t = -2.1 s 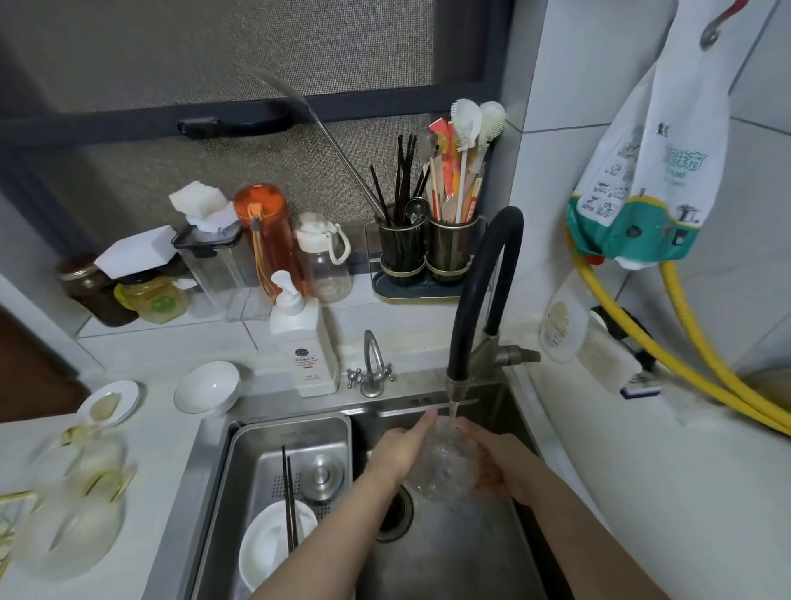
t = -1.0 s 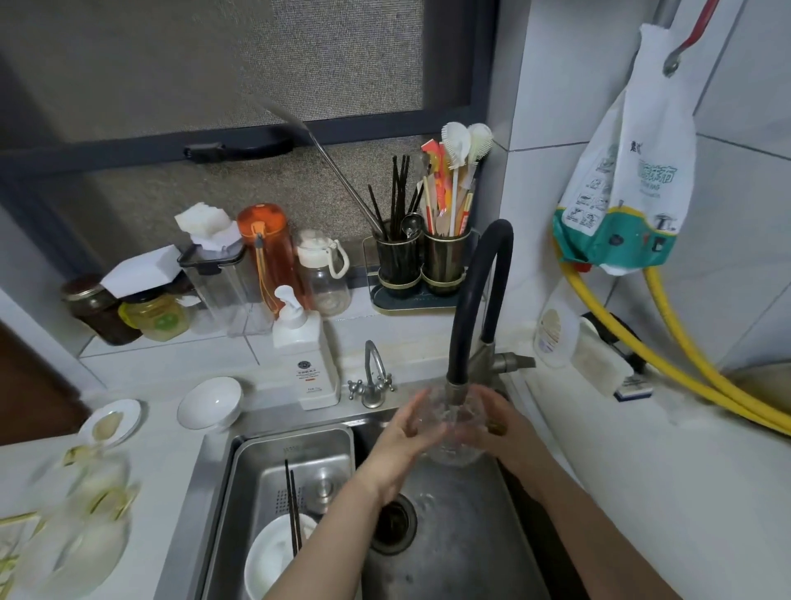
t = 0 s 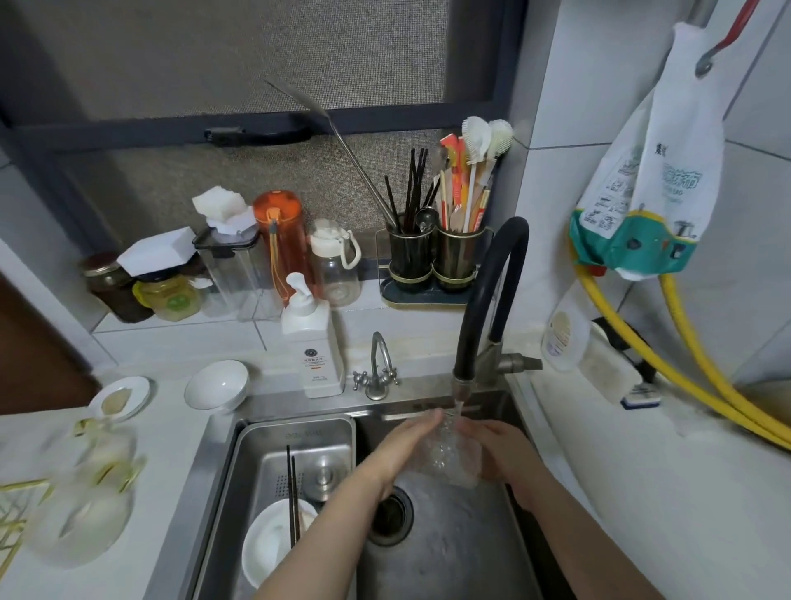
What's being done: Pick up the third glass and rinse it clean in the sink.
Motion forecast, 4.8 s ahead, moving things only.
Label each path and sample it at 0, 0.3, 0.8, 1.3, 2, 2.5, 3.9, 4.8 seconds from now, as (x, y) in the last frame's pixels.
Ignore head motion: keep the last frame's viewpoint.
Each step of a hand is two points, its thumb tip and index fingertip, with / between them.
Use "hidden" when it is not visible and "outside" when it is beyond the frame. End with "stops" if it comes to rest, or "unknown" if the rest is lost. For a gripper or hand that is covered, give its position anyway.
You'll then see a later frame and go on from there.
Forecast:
textured glass mug with gold handle: (447, 450) (449, 458) (465, 447) (471, 445) (474, 449) (435, 466) (395, 513) (400, 595)
left hand: (447, 414)/(452, 428) (463, 419)/(455, 435) (455, 400)/(471, 453) (454, 391)/(468, 441) (480, 408)/(472, 441) (444, 418)/(439, 440) (397, 568)/(405, 453) outside/(389, 495)
right hand: (453, 420)/(454, 434) (455, 405)/(460, 435) (492, 388)/(480, 397) (521, 352)/(532, 354) (501, 347)/(527, 351) (449, 432)/(448, 405) (409, 557)/(436, 459) outside/(434, 523)

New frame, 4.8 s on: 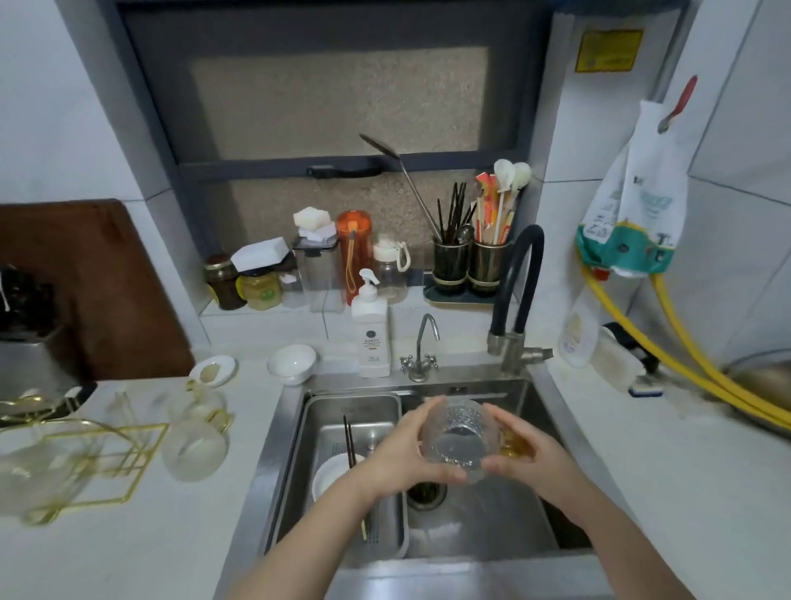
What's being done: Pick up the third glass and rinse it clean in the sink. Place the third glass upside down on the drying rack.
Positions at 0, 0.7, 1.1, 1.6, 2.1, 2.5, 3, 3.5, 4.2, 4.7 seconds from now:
textured glass mug with gold handle: (461, 438) (197, 457) outside (13, 468) (59, 463) (66, 471) (51, 475) (51, 475) outside outside
gold wire cup drying rack: (77, 455) (77, 455) (77, 455) (77, 455) (77, 455) (77, 455) (97, 446) (95, 449) (56, 483) (17, 513)
left hand: (469, 478)/(448, 397) (201, 497)/(199, 406) (6, 502)/(18, 441) (21, 476)/(32, 422) (55, 475)/(71, 433) (59, 477)/(85, 434) (41, 419)/(61, 393) (43, 390)/(50, 385) outside/(13, 407) outside
right hand: (480, 469)/(481, 406) (204, 498)/(229, 405) outside/(49, 442) outside/(46, 436) (44, 476)/(99, 441) (66, 469)/(98, 453) (53, 425)/(88, 409) (31, 419)/(71, 411) outside/(41, 422) outside/(32, 458)

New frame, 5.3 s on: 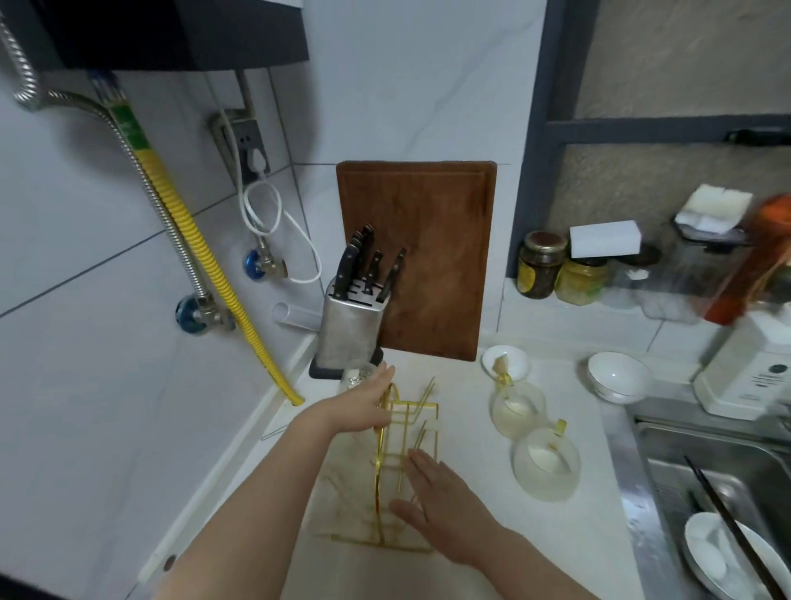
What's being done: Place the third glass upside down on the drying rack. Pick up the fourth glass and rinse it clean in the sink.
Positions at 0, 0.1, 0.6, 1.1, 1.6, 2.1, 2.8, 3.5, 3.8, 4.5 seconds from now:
textured glass mug with gold handle: (334, 513) (332, 509) (337, 492) (337, 492) (337, 492) (337, 492) hidden hidden hidden hidden
textured glass mug with gold handle: (546, 463) (546, 463) (546, 463) (549, 459) (540, 462) (579, 471) outside outside outside outside
gold wire cup drying rack: (391, 470) (388, 468) (389, 445) stops
left hand: (387, 418)/(393, 363) (382, 419)/(392, 361) (453, 422)/(447, 375) (565, 487)/(533, 415) (565, 494)/(532, 437) (588, 498)/(560, 424) outside outside outside outside
right hand: (395, 502)/(403, 450) (392, 497)/(399, 447) (473, 461)/(471, 418) (559, 473)/(583, 428) (549, 485)/(553, 430) (586, 497)/(595, 445) outside outside outside outside

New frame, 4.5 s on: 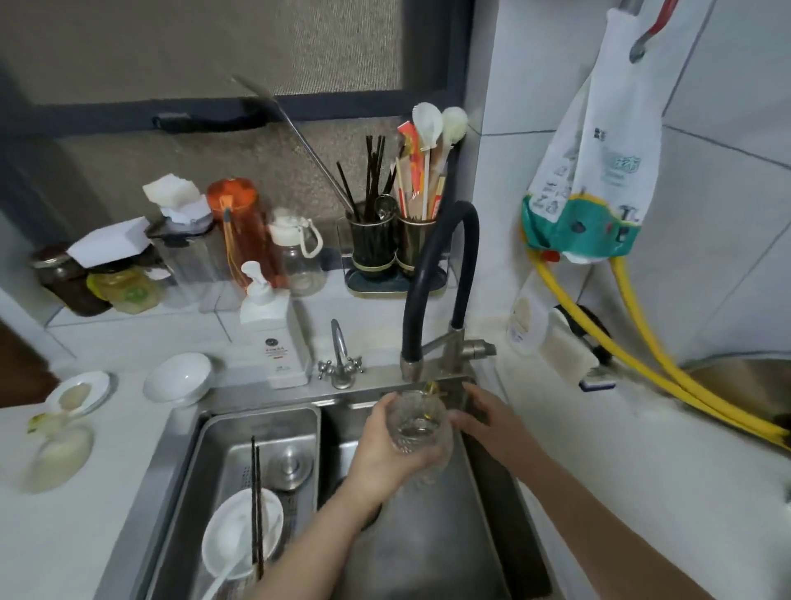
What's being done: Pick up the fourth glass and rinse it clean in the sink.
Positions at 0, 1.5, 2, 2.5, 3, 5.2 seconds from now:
textured glass mug with gold handle: (419, 429) (416, 403) (417, 406) (419, 411) (391, 423) (397, 426)
left hand: (442, 459)/(405, 398) (441, 433)/(398, 373) (442, 436)/(401, 378) (445, 443)/(403, 381) (418, 452)/(384, 393) (402, 376)/(395, 399)
right hand: (441, 411)/(444, 389) (493, 349)/(489, 345) (493, 349)/(489, 346) (491, 355)/(503, 350) (395, 429)/(401, 397) (414, 386)/(401, 412)

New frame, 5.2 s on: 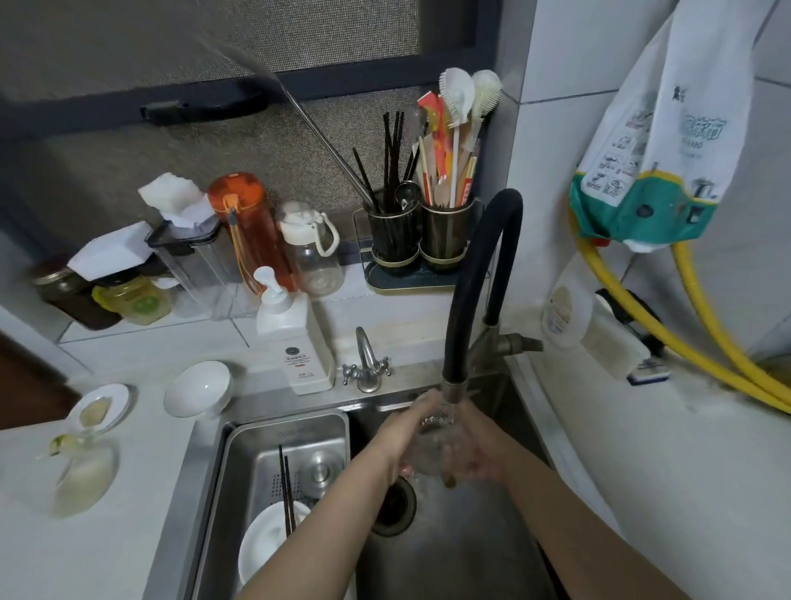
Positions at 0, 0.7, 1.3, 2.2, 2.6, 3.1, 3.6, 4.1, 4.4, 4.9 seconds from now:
textured glass mug with gold handle: (436, 443) (441, 460) (438, 441) (428, 425) (424, 442) (436, 434) (442, 457) (450, 449) stops
left hand: (439, 388)/(430, 409) (452, 473)/(433, 433) (436, 481)/(417, 403) (447, 453)/(414, 385) (436, 470)/(418, 401) (443, 465)/(422, 401) (435, 425)/(439, 444) (437, 397)/(426, 398) (459, 454)/(441, 397) (462, 507)/(440, 393)
right hand: (450, 395)/(436, 420) (439, 438)/(439, 438) (468, 417)/(471, 396) (453, 427)/(457, 419) (439, 452)/(431, 412) (458, 427)/(454, 396) (457, 440)/(448, 410) (461, 424)/(457, 390) (467, 404)/(482, 369) (458, 394)/(464, 376)

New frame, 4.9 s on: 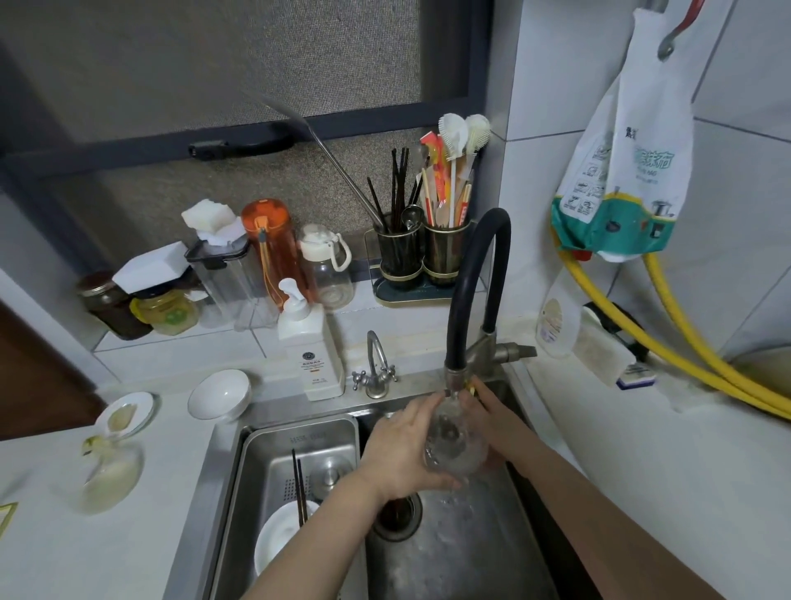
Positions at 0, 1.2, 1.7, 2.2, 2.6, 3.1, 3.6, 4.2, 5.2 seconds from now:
textured glass mug with gold handle: (455, 437) (452, 434) (450, 434) (442, 428) (453, 431) (461, 412) (464, 409) (460, 420) (453, 466)
left hand: (464, 485)/(443, 386) (449, 399)/(430, 404) (425, 384)/(444, 420) (466, 467)/(418, 393) (466, 467)/(441, 403) (487, 434)/(445, 379) (489, 432)/(451, 378) (483, 446)/(444, 388) (453, 432)/(431, 401)
right hand: (459, 386)/(464, 373) (455, 399)/(445, 406) (461, 398)/(446, 400) (450, 388)/(435, 408) (471, 421)/(452, 401) (512, 355)/(517, 343) (503, 358)/(518, 351) (481, 405)/(464, 394) (461, 438)/(475, 393)

